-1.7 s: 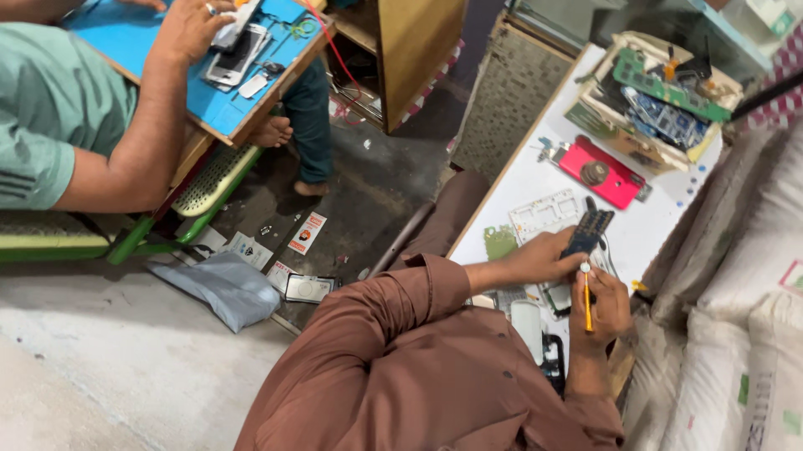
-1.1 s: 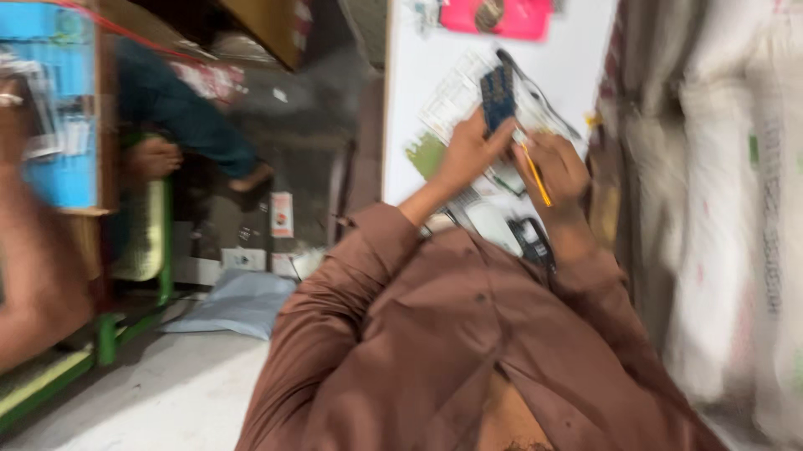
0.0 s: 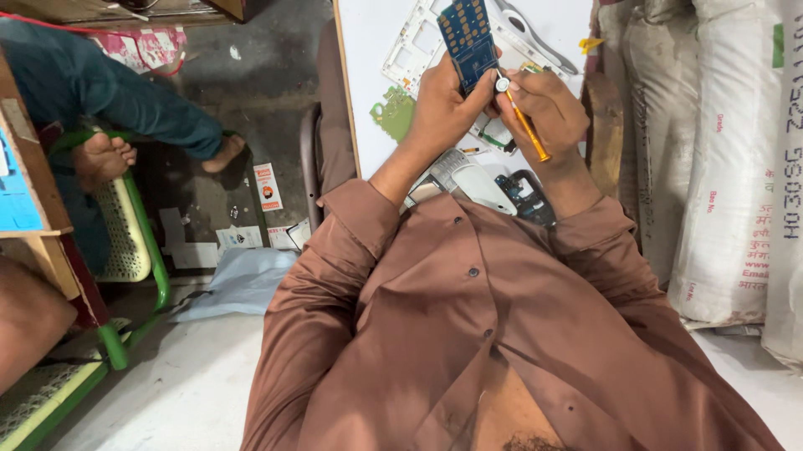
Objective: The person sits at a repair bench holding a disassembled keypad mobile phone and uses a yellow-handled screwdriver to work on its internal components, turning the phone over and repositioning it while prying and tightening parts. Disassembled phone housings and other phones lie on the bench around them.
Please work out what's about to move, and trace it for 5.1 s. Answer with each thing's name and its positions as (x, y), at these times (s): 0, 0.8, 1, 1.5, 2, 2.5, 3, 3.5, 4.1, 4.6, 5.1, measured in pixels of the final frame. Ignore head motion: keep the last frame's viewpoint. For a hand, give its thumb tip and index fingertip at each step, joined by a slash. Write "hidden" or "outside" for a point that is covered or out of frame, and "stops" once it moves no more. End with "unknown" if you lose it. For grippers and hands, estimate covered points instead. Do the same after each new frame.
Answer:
blue keypad phone circuit board: (469, 44) (457, 43) (459, 44) (483, 35) (489, 19) (481, 28) (492, 23) (494, 24) stops
yellow-handled screwdriver: (526, 123) (518, 129) (518, 130) (531, 123) (534, 106) (533, 103) (533, 103) (538, 108) (547, 110) (568, 117) (570, 116)
left hand: (493, 74)/(493, 57) (481, 73)/(482, 51) (483, 72)/(482, 54) (497, 67)/(492, 51) (502, 53)/(496, 28) (501, 51)/(496, 33) (503, 49)/(501, 37) (507, 50)/(511, 35) (510, 50)/(509, 48) stops
right hand: (498, 92)/(513, 92) (490, 94)/(508, 94) (491, 93)/(507, 88) (504, 86)/(519, 89) (513, 75)/(522, 71) (511, 71)/(521, 69) (511, 72)/(520, 67) (514, 73)/(516, 52) (522, 71)/(524, 51) (560, 104)/(526, 59) (563, 92)/(532, 59)

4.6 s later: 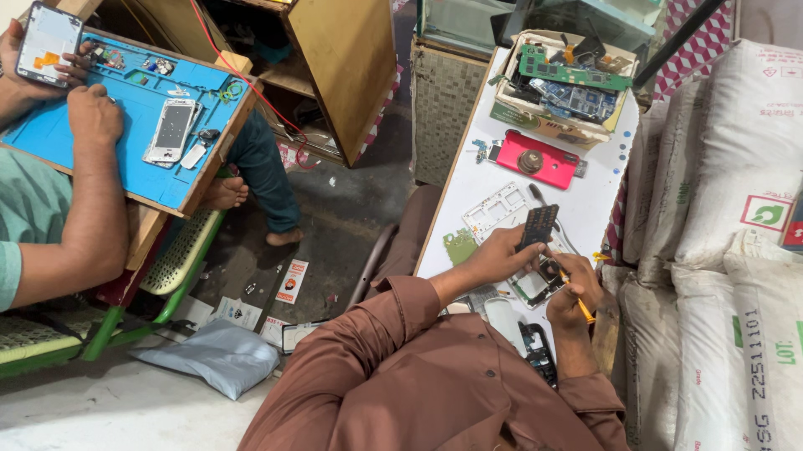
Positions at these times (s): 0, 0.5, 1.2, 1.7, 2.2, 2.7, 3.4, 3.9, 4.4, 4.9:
left hand: (543, 247)/(541, 249) (544, 247)/(544, 249) (544, 249)/(544, 251) (543, 249)/(544, 251) (545, 250)/(541, 250) (546, 254)/(543, 251) (545, 258)/(540, 255) stops
right hand: (576, 285)/(554, 254) (578, 280)/(557, 256) (581, 266)/(574, 252) (566, 263)/(569, 251) (557, 263)/(556, 258) (552, 263)/(559, 261) (552, 261)/(557, 260) (548, 263)/(558, 262) (534, 268)/(557, 266) (537, 274)/(561, 265)

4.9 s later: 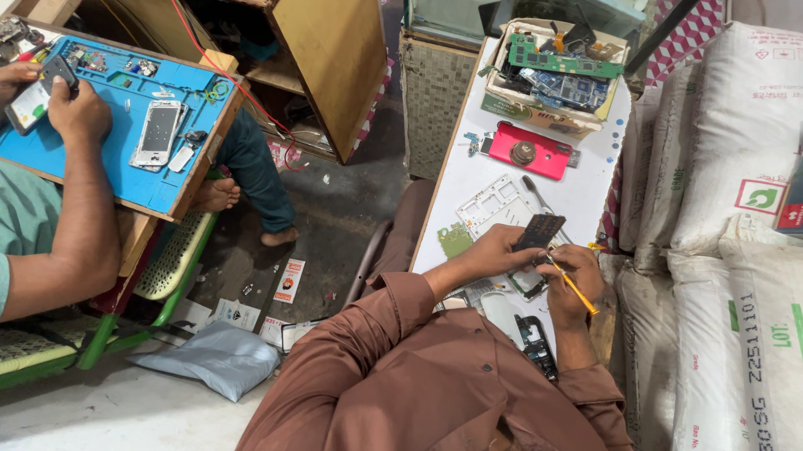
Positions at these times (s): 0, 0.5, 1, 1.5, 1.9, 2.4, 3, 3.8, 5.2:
blue keypad phone circuit board: (537, 234) (530, 226) (523, 217) (521, 218) (522, 216) (527, 213) stops
yellow-handled screwdriver: (575, 289) (577, 281) (570, 277) (564, 281) stops
left hand: (542, 254)/(537, 256) (540, 248)/(533, 256) (536, 240)/(531, 249) (531, 237)/(533, 244) (529, 234)/(531, 243) (535, 232)/(531, 242) stops
right hand: (533, 266)/(557, 256) (569, 269)/(567, 253) (560, 257)/(554, 260) (551, 258)/(547, 260) (542, 258)/(542, 262) stops

